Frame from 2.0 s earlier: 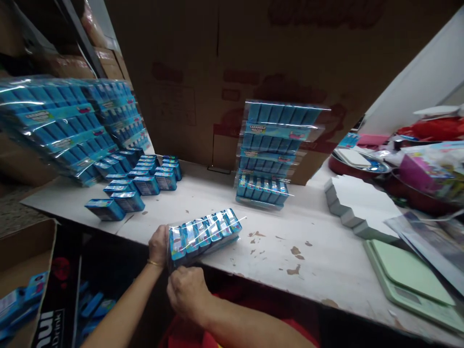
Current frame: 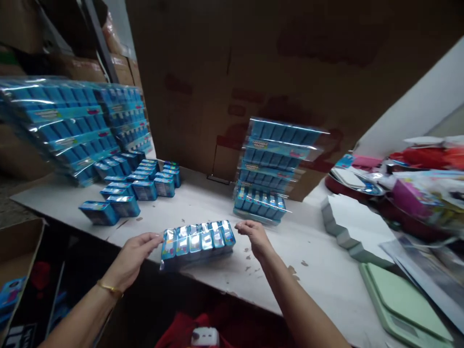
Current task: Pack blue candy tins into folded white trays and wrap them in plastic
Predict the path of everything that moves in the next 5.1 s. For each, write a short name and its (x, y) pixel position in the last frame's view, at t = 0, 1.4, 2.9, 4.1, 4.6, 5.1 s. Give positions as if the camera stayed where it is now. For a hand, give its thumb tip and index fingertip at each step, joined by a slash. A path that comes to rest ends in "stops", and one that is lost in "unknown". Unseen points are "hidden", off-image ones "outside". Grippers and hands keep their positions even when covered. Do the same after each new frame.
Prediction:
plastic-wrapped tray of blue tins: (198, 242) (267, 188) stops
white folding cardboard tray: hidden (364, 212) (206, 256) (206, 248) (211, 239) (206, 237)
left hand: (164, 235)/(164, 240) (216, 204)/(216, 207) (180, 286)/(188, 281) (209, 271)/(204, 273) (206, 270)/(203, 274) (198, 266)/(204, 263)
right hand: (237, 224)/(238, 228) (355, 232)/(358, 230) (233, 298)/(225, 281) (212, 308)/(210, 274) (219, 285)/(205, 271) (219, 271)/(211, 257)

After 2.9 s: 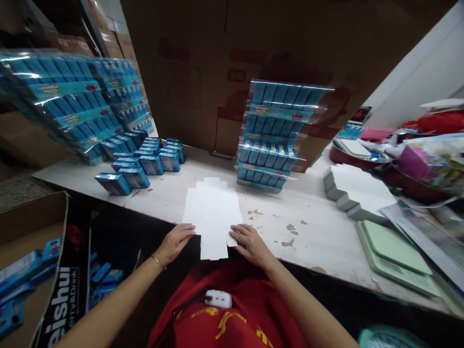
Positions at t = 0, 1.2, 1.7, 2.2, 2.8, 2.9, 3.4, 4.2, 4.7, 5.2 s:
white folding cardboard tray: (212, 215) (212, 208) (215, 200) (211, 198) (211, 198) (211, 198) (211, 198) (210, 201) (214, 205) (212, 233)
left hand: (191, 237)/(197, 234) (215, 226)/(211, 229) (213, 225)/(210, 229) (206, 221)/(210, 220) (207, 219)/(211, 212) (206, 218)/(211, 211) (199, 212)/(200, 201) (206, 231)/(196, 212) (198, 224)/(189, 207) (193, 209)/(196, 201)
right hand: (237, 246)/(230, 233) (219, 252)/(216, 226) (225, 235)/(212, 223) (224, 224)/(216, 213) (215, 227)/(209, 222) (213, 227)/(210, 226) (217, 227)/(209, 220) (210, 229)/(213, 230) (214, 235)/(215, 236) (213, 284)/(210, 280)

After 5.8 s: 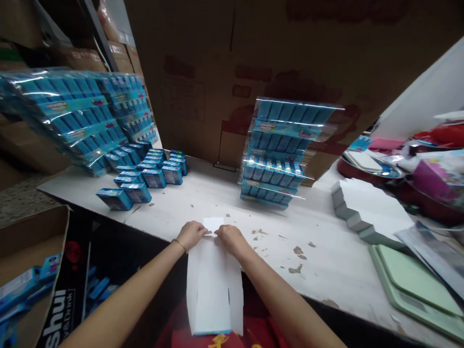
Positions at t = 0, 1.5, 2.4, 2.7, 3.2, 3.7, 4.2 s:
white folding cardboard tray: (214, 280) (210, 270) (229, 231) (230, 237) (228, 240) (227, 245) (225, 240)
left hand: (207, 231)/(206, 237) (208, 231)/(205, 217) (213, 243)/(214, 247) (217, 252)/(214, 249) (218, 228)/(217, 227) (211, 229)/(214, 231) (211, 233)/(214, 225)
right hand: (221, 236)/(216, 239) (222, 229)/(219, 227) (237, 253)/(240, 248) (237, 241)/(238, 232) (244, 233)/(239, 223) (239, 227)/(235, 229) (228, 239)/(239, 222)

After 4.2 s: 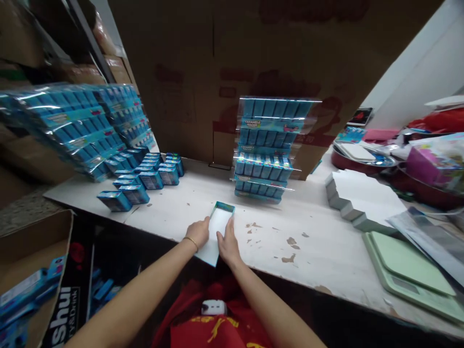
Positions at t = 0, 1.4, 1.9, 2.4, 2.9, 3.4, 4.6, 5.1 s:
white folding cardboard tray: (216, 232) (196, 226) stops
row of four blue candy tins: (125, 193) (123, 192) (123, 191) (126, 193) (199, 209) (210, 206) stops
left hand: (205, 228)/(208, 220) (109, 188)/(112, 184) (108, 184)/(116, 181) (103, 192)/(114, 185) (181, 202)/(186, 191) (198, 196)/(199, 189) (202, 227)/(201, 211) (168, 200)/(165, 190)
right hand: (221, 232)/(231, 216) (121, 196)/(132, 184) (121, 203)/(130, 180) (119, 207)/(134, 180) unknown

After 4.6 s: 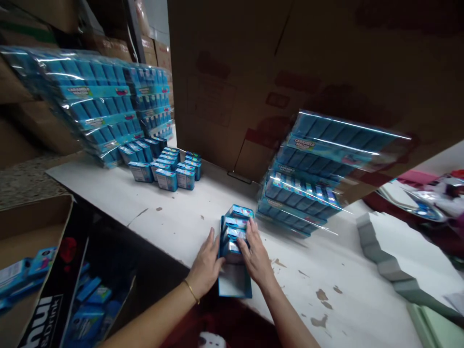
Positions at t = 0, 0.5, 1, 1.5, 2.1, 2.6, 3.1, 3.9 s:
white folding cardboard tray: (235, 271) (235, 271) (235, 271) (235, 271) (235, 271) (235, 271) (235, 271) (234, 285)
blue candy tin: (141, 172) (141, 172) (142, 173) (141, 173) (146, 209) (170, 245) (167, 250) (238, 293)
blue candy tin: (166, 180) (166, 180) (166, 180) (166, 180) (164, 180) (178, 229) (171, 234) (237, 267)
left hand: (222, 259)/(223, 236) (187, 214)/(185, 201) (146, 178)/(137, 158) (141, 175)/(138, 161) (142, 211)/(148, 201) (165, 252)/(157, 223) (179, 261)/(172, 228) (219, 297)/(224, 277)
right hand: (239, 242)/(245, 221) (221, 242)/(224, 213) (222, 231)/(225, 206) (223, 230)/(225, 206) (166, 175)/(164, 171) (182, 229)/(176, 223) (162, 274)/(167, 230) (240, 308)/(240, 261)

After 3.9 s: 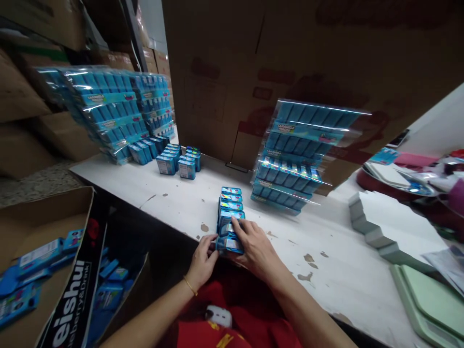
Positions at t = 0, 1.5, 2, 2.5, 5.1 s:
white folding cardboard tray: (228, 242) (240, 243) stops
clear plastic bag: hidden outside outside outside (238, 239)
right hand: (231, 253)/(230, 219) outside outside outside unknown

